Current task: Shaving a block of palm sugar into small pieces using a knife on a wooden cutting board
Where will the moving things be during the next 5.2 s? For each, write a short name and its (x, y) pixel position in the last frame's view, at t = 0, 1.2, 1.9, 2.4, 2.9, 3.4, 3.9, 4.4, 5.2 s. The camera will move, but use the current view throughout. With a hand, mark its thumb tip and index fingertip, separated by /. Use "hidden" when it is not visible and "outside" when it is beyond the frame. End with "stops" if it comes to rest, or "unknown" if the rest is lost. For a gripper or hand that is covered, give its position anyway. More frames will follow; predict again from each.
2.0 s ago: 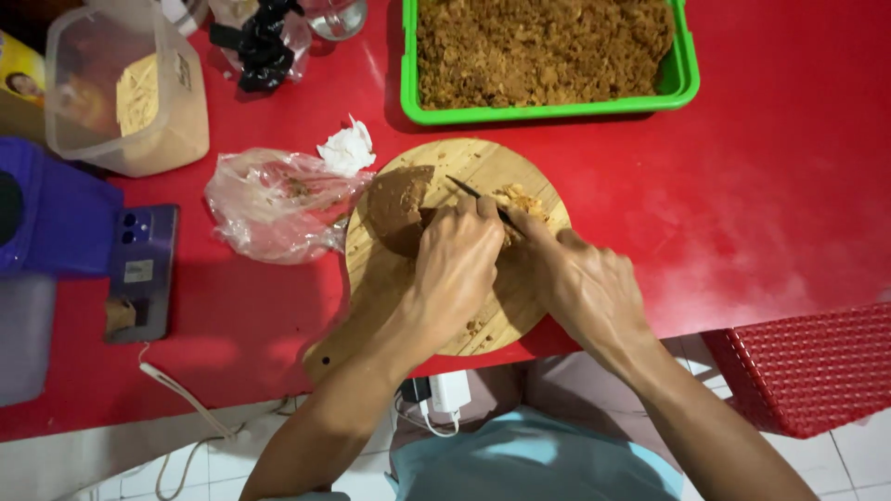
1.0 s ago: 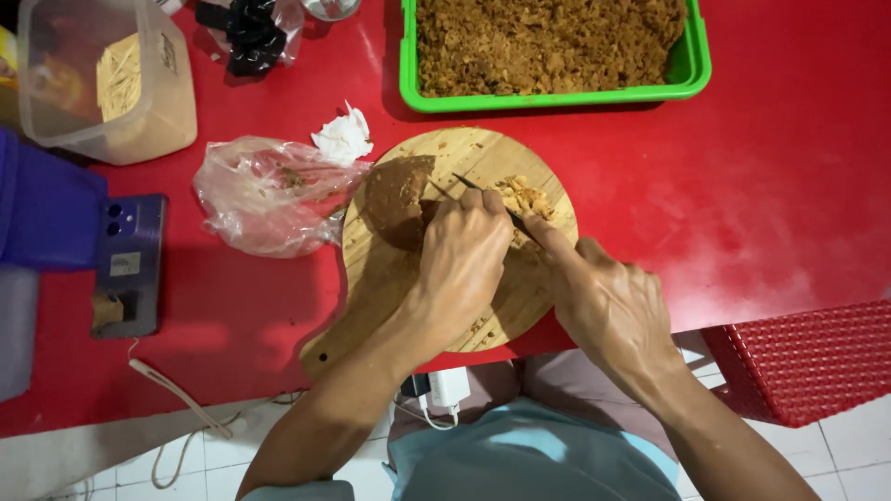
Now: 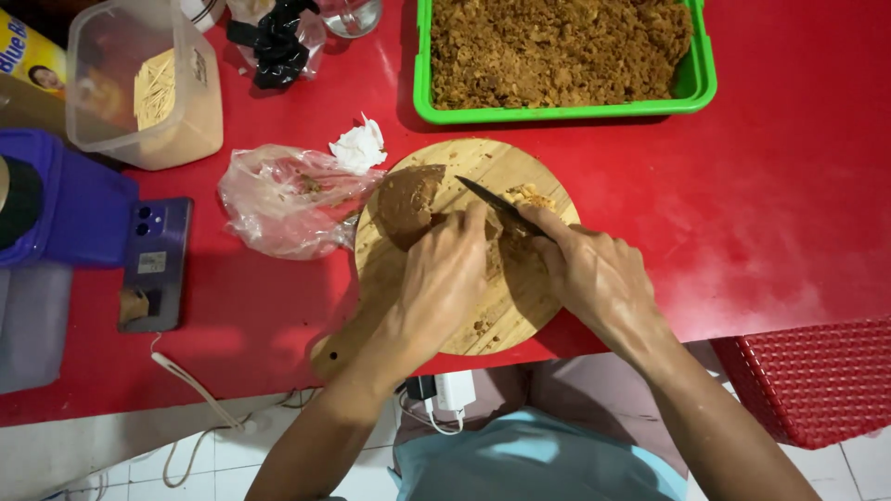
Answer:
dark-handled knife: (514, 212) (534, 217) (522, 247) (522, 247) (520, 246) (517, 239) stops
left hand: (461, 265)/(473, 207) (518, 272)/(499, 227) (470, 262)/(492, 227) (475, 271)/(489, 230) (475, 271)/(489, 228) (473, 285)/(480, 235) (465, 279)/(473, 231) (467, 271)/(477, 237) (466, 259)/(480, 230)
right hand: (546, 246)/(527, 216) (572, 256)/(551, 220) (573, 304)/(533, 257) (572, 304)/(536, 256) (565, 295)/(537, 254) (571, 287)/(536, 249) (558, 276)/(524, 248) (563, 286)/(527, 252) (570, 285)/(530, 244)

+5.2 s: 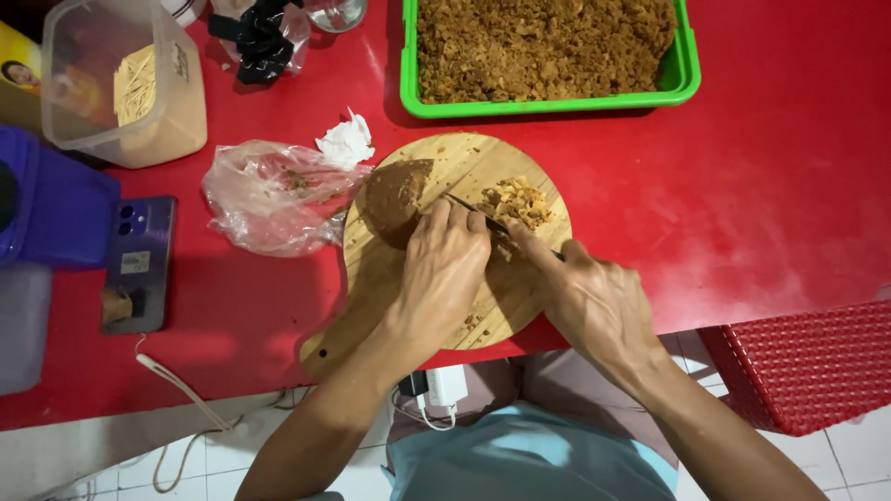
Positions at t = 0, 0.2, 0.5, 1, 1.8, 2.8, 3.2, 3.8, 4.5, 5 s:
left hand: (456, 253)/(470, 223) (460, 257)/(471, 225) (460, 258)/(470, 226) (463, 270)/(468, 230) (461, 271)/(467, 234) (465, 282)/(469, 238) (468, 276)/(468, 234) (466, 273)/(468, 237) (467, 252)/(472, 235) (465, 268)/(468, 238)
right hand: (560, 276)/(520, 236) (561, 274)/(536, 249) (550, 269)/(511, 234) (543, 273)/(510, 238) (555, 285)/(526, 256) (548, 271)/(506, 237) (559, 287)/(523, 254) (553, 290)/(523, 256) (552, 287)/(519, 251) (556, 288)/(518, 248)

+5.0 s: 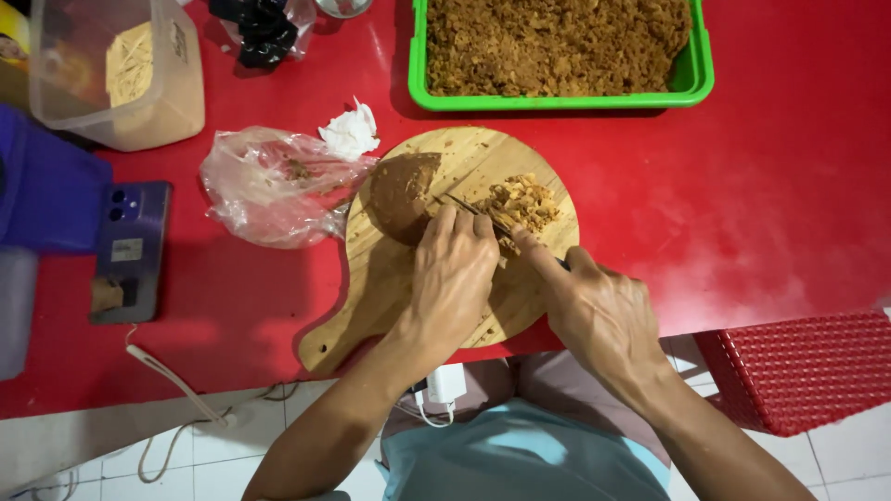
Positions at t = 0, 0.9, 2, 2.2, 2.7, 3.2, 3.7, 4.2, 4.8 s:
dark-handled knife: (510, 232) (495, 223) (507, 231) (503, 230) (507, 231) (493, 223) (504, 239) (490, 223) (493, 227)
right hand: (565, 289)/(527, 247) (559, 280)/(512, 234) (568, 290)/(526, 239) (561, 286)/(522, 248) (570, 282)/(538, 249) (557, 275)/(508, 228) (558, 292)/(524, 251) (546, 269)/(503, 232) (554, 291)/(512, 241)

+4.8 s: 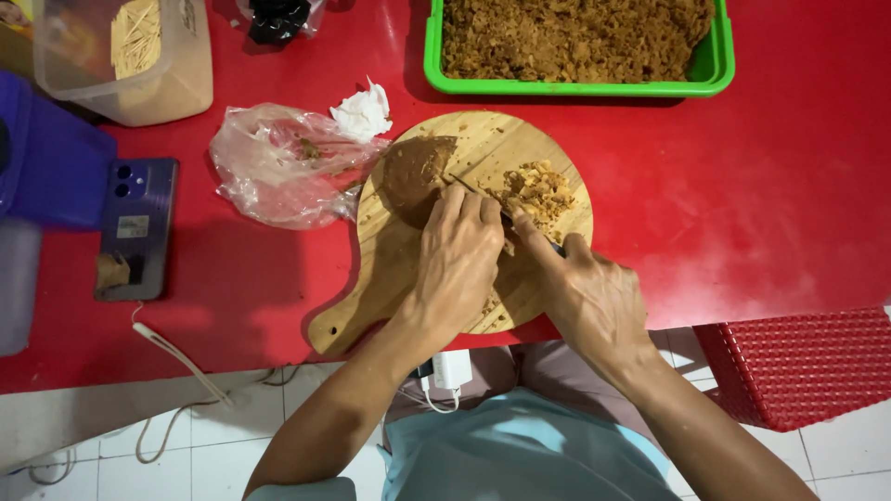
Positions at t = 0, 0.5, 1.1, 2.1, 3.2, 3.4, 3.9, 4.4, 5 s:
dark-handled knife: (507, 212) (514, 223) (507, 210) (515, 223) (517, 226) (512, 220) (507, 217) stops
left hand: (473, 255)/(487, 214) (473, 257)/(484, 212) (472, 259)/(482, 211) (479, 241)/(482, 204) (485, 245)/(484, 201) (491, 253)/(488, 216) (488, 254)/(486, 210) (490, 251)/(488, 205) (494, 260)/(488, 205)
right hand: (566, 278)/(525, 227) (563, 262)/(547, 247) (549, 252)/(524, 222) (572, 264)/(531, 214) (577, 279)/(526, 223) (574, 266)/(526, 217) (563, 261)/(522, 215) stops

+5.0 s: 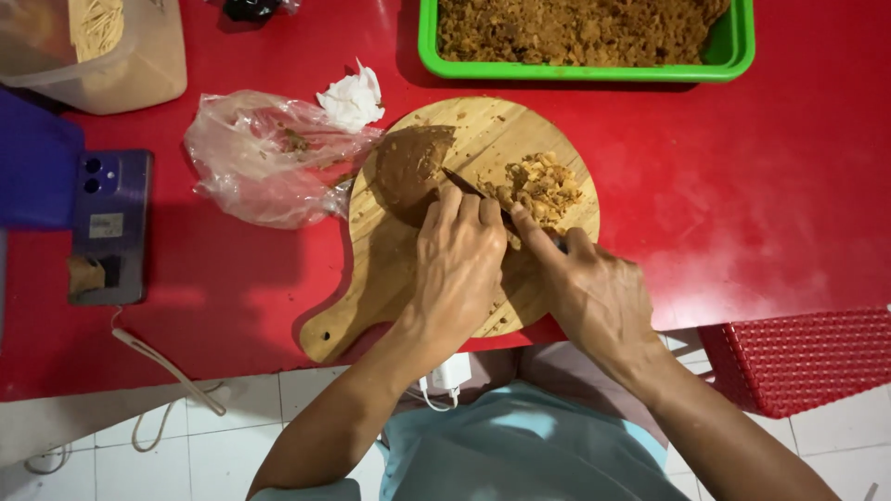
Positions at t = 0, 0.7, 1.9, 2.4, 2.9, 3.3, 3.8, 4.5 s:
left hand: (497, 259)/(490, 201) (494, 257)/(492, 210) (481, 260)/(488, 214) (479, 266)/(486, 223) (480, 260)/(485, 217) (482, 242)/(486, 219) (498, 239)/(487, 217) (477, 253)/(482, 215)
right hand: (570, 258)/(524, 207) (571, 252)/(520, 203) (561, 262)/(523, 223) (570, 278)/(527, 230) (578, 282)/(545, 245) (563, 261)/(524, 214) (566, 277)/(532, 240) (564, 282)/(533, 252)

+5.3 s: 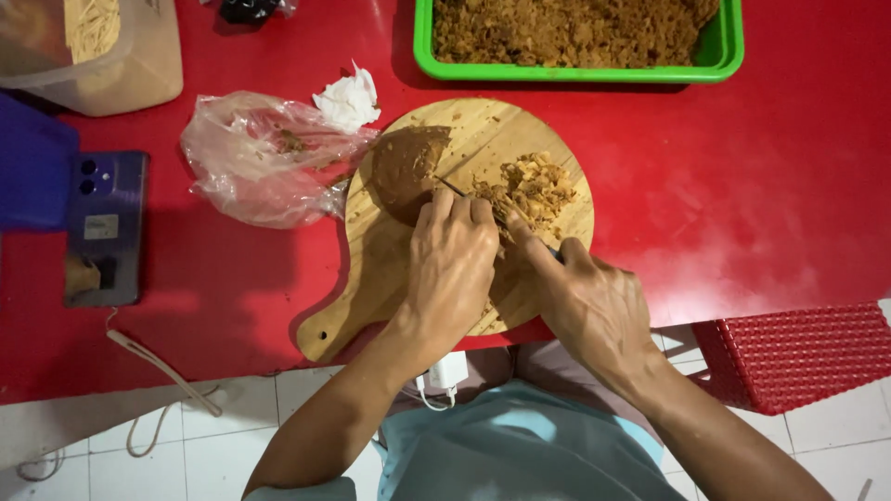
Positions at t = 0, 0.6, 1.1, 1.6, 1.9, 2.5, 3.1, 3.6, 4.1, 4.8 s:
right hand: (558, 273)/(521, 231) (570, 276)/(532, 248) (566, 281)/(534, 247) (551, 262)/(507, 219) (559, 280)/(529, 248) (554, 264)/(521, 230) (541, 258)/(503, 226) (552, 263)/(531, 245) stops

